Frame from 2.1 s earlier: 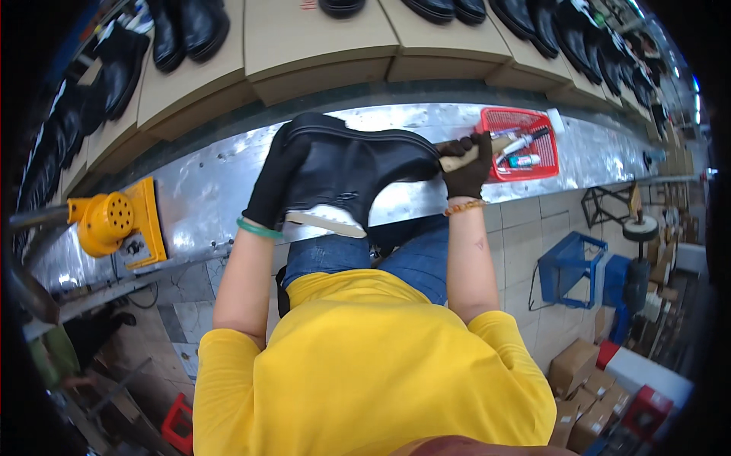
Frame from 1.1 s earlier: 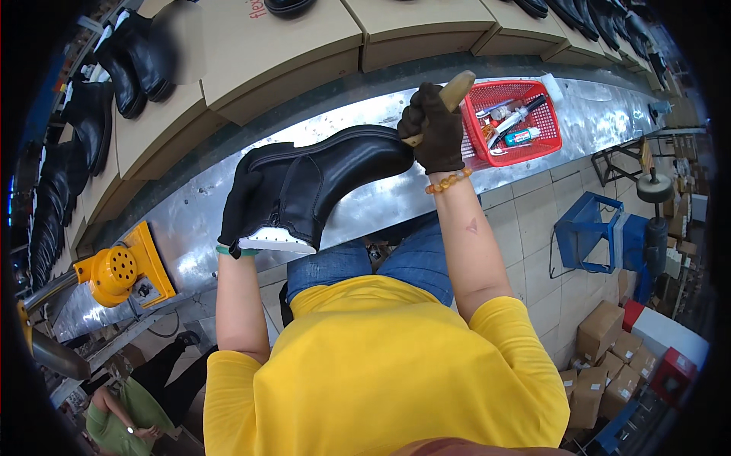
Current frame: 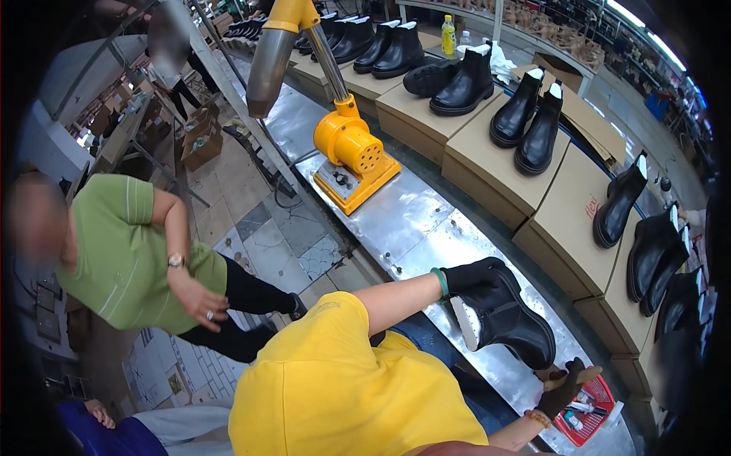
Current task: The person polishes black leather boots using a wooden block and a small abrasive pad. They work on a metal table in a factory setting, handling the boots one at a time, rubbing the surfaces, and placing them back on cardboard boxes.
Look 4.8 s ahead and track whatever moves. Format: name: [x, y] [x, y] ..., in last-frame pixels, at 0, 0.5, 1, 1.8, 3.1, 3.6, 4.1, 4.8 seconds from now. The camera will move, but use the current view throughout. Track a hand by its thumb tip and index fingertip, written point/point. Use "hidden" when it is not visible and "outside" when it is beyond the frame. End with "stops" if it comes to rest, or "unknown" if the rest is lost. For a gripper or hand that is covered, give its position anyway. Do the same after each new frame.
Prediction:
black leather ankle boot: [503, 317] [498, 317] [496, 314] [494, 316] [527, 275] [534, 256] [605, 209] [618, 212]
wooden polishing block: [573, 377] [541, 377] [539, 373] [531, 374] [508, 349] [503, 344] [512, 355] [511, 353]
left hand: [498, 281]/[507, 271] [498, 268]/[504, 266] [487, 262]/[496, 266] [486, 272]/[491, 268] [501, 295]/[512, 279] [502, 269]/[509, 250] [600, 210]/[596, 177] [583, 234]/[593, 196]
right hand: [572, 365]/[576, 361] [539, 368]/[553, 357] [534, 365]/[556, 359] [530, 365]/[537, 358] [505, 336]/[521, 327] [486, 330]/[514, 326] [510, 343]/[520, 336] [508, 342]/[517, 334]

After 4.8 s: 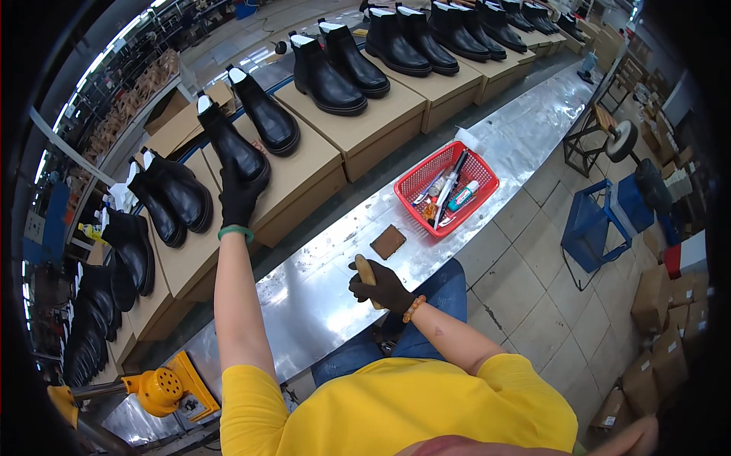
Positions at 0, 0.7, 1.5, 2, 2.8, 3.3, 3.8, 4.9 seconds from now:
black leather ankle boot: [233, 146] [217, 159] stops
wooden polishing block: [368, 279] [378, 274] [340, 264] [336, 263] [333, 264] [329, 264] [315, 276] [311, 285]
left hand: [265, 177]/[234, 155] [287, 286]/[262, 273] [285, 280]/[262, 270] [285, 278]/[262, 269] [283, 278]/[261, 270] [297, 353]/[275, 336] [292, 353]/[268, 337] [324, 357]/[297, 341]
right hand: [352, 287]/[350, 269] [361, 277]/[359, 260] [329, 274]/[329, 261] [328, 274]/[327, 262] [324, 276]/[324, 262] [322, 276]/[324, 265] [313, 287]/[313, 278] [317, 291]/[325, 287]

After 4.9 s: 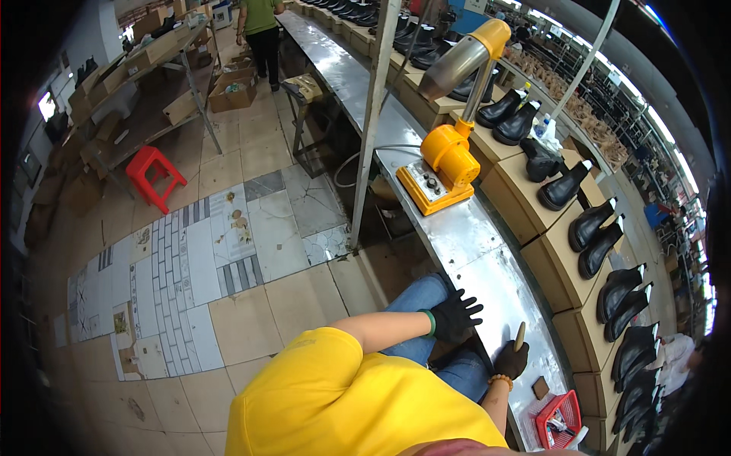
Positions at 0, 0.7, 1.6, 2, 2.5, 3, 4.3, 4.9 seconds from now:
wooden polishing block: [519, 337] [498, 303] [490, 308] [487, 309] [483, 303] [460, 288] [459, 282] [459, 283]
left hand: [464, 341]/[478, 319] [447, 310]/[455, 299] [428, 276]/[435, 275] [433, 279]/[435, 285] [431, 279]/[432, 285] [434, 284]/[432, 290] [278, 69]/[284, 52] [317, 130]/[323, 118]
right hand: [514, 342]/[514, 347] [491, 302]/[486, 314] [486, 300]/[479, 310] [485, 303]/[477, 313] [478, 299]/[474, 309] [454, 284]/[452, 295] [454, 277]/[451, 288] [453, 279]/[450, 289]

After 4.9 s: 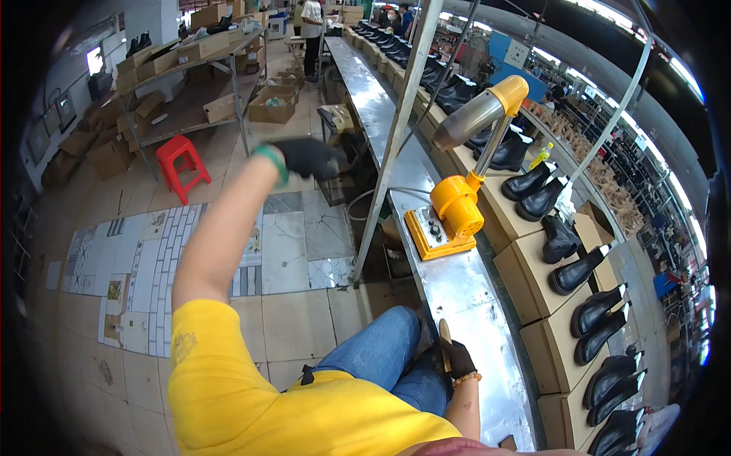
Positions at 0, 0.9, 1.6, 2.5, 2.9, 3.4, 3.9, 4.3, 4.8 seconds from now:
black leather ankle boot: [560, 238] [560, 238] [560, 238] [560, 239] [514, 282] [502, 285] [488, 273] [471, 301] [473, 305]
wooden polishing block: [445, 343] [431, 350] [484, 376] [483, 372] [492, 364] [548, 301] [552, 254] [519, 307] [467, 341]
left hand: [335, 174]/[344, 162] [423, 340]/[411, 355] [531, 277]/[532, 270] [549, 237]/[549, 233] [470, 277]/[481, 268] [471, 284]/[481, 260] [438, 273]/[451, 257] [435, 298]/[446, 272] [493, 294]/[497, 258]
right hand: [440, 339]/[435, 348] [434, 342]/[423, 346] [480, 369]/[478, 372] [479, 364]/[476, 367] [497, 356]/[499, 348] [549, 299]/[535, 287] [546, 249]/[546, 257] [517, 305]/[506, 301] [474, 331]/[463, 322]

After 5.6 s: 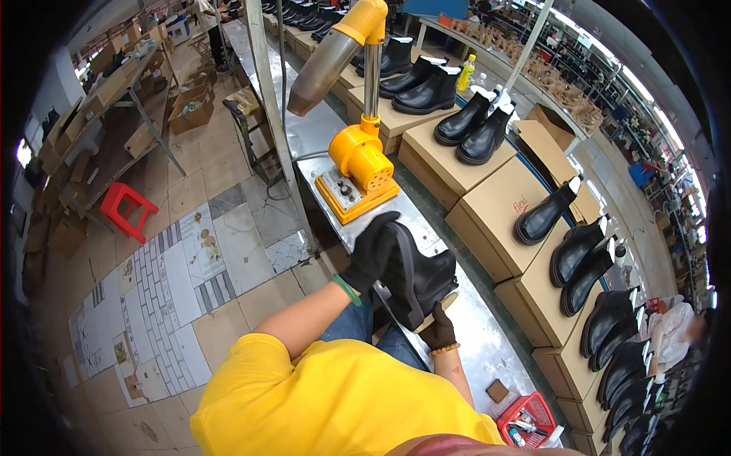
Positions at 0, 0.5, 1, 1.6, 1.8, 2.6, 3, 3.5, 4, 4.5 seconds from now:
black leather ankle boot: [413, 275] [409, 269] [397, 256] [337, 221] [324, 206] [303, 209] [291, 205] [304, 197] [289, 191] [416, 262]
wooden polishing block: [435, 312] [429, 319] [425, 312] [423, 315] [422, 311] [422, 310] [422, 308] [421, 306] [421, 304] [457, 252]
left hand: [391, 230]/[395, 216] [350, 207]/[363, 197] [372, 249]/[379, 237] [298, 196]/[313, 192] [292, 176]/[301, 176] [262, 188]/[290, 186] [257, 182]/[291, 176] [265, 168]/[283, 169] [250, 172]/[277, 166] [400, 224]/[418, 231]
right hand: [437, 304]/[424, 291] [425, 308]/[420, 299] [416, 300]/[418, 291] [410, 306]/[413, 297] [410, 304]/[413, 297] [411, 303]/[414, 295] [411, 301]/[414, 294] [411, 300]/[413, 293] [410, 298]/[412, 291] [446, 244]/[450, 226]

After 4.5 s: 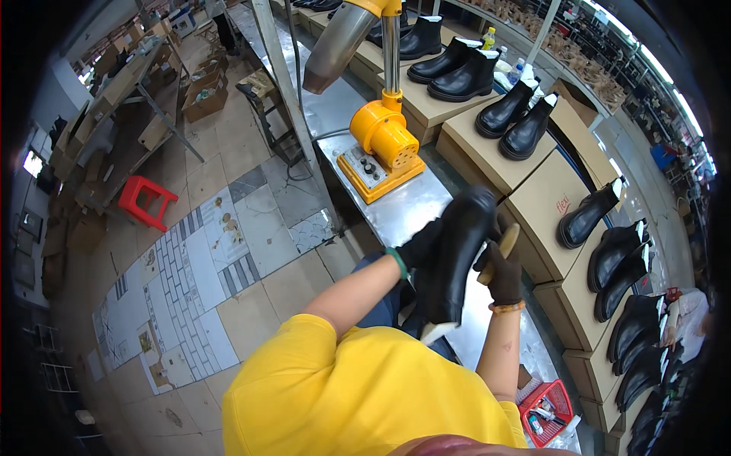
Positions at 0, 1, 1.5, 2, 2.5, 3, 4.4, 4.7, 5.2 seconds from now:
black leather ankle boot: [455, 260] [467, 254] [481, 257] [487, 260] [480, 263] [482, 257] [448, 243] [457, 252] [463, 256]
wooden polishing block: [499, 253] [565, 251] [558, 216] [564, 212] [552, 202] [561, 233] [484, 291] [504, 294] [515, 284]
left hand: [438, 217]/[455, 223] [493, 251]/[498, 212] [519, 248]/[518, 225] [527, 252]/[525, 234] [521, 252]/[527, 231] [517, 251]/[522, 220] [420, 205]/[427, 184] [412, 216]/[416, 197] [426, 260]/[420, 211]
right hand: [489, 246]/[492, 224] [592, 244]/[574, 234] [571, 191]/[565, 198] [558, 186]/[562, 196] [533, 183]/[539, 192] [578, 215]/[572, 219] [474, 286]/[482, 273] [490, 287]/[505, 272] [497, 277]/[509, 266]

